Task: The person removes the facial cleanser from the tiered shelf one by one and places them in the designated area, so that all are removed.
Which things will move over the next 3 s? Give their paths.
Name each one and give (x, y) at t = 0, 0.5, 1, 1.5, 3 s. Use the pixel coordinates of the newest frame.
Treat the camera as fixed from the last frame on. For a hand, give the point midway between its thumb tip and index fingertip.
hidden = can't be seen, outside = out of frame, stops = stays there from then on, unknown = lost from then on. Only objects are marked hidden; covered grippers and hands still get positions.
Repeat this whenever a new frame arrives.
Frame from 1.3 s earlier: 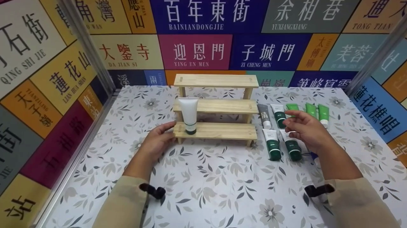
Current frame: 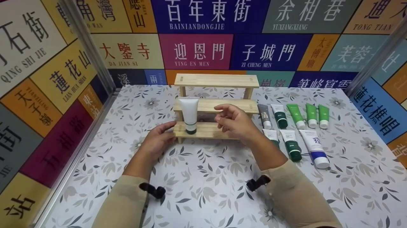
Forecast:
white cleanser tube with dark green cap: (189, 115) (189, 115) (189, 115) (189, 115) (217, 113)
right hand: (220, 111) (209, 105) (203, 99) (199, 100) (227, 97)

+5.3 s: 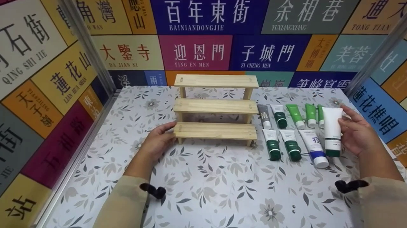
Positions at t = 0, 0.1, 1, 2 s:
white cleanser tube with dark green cap: (333, 131) (333, 133) hidden (332, 147)

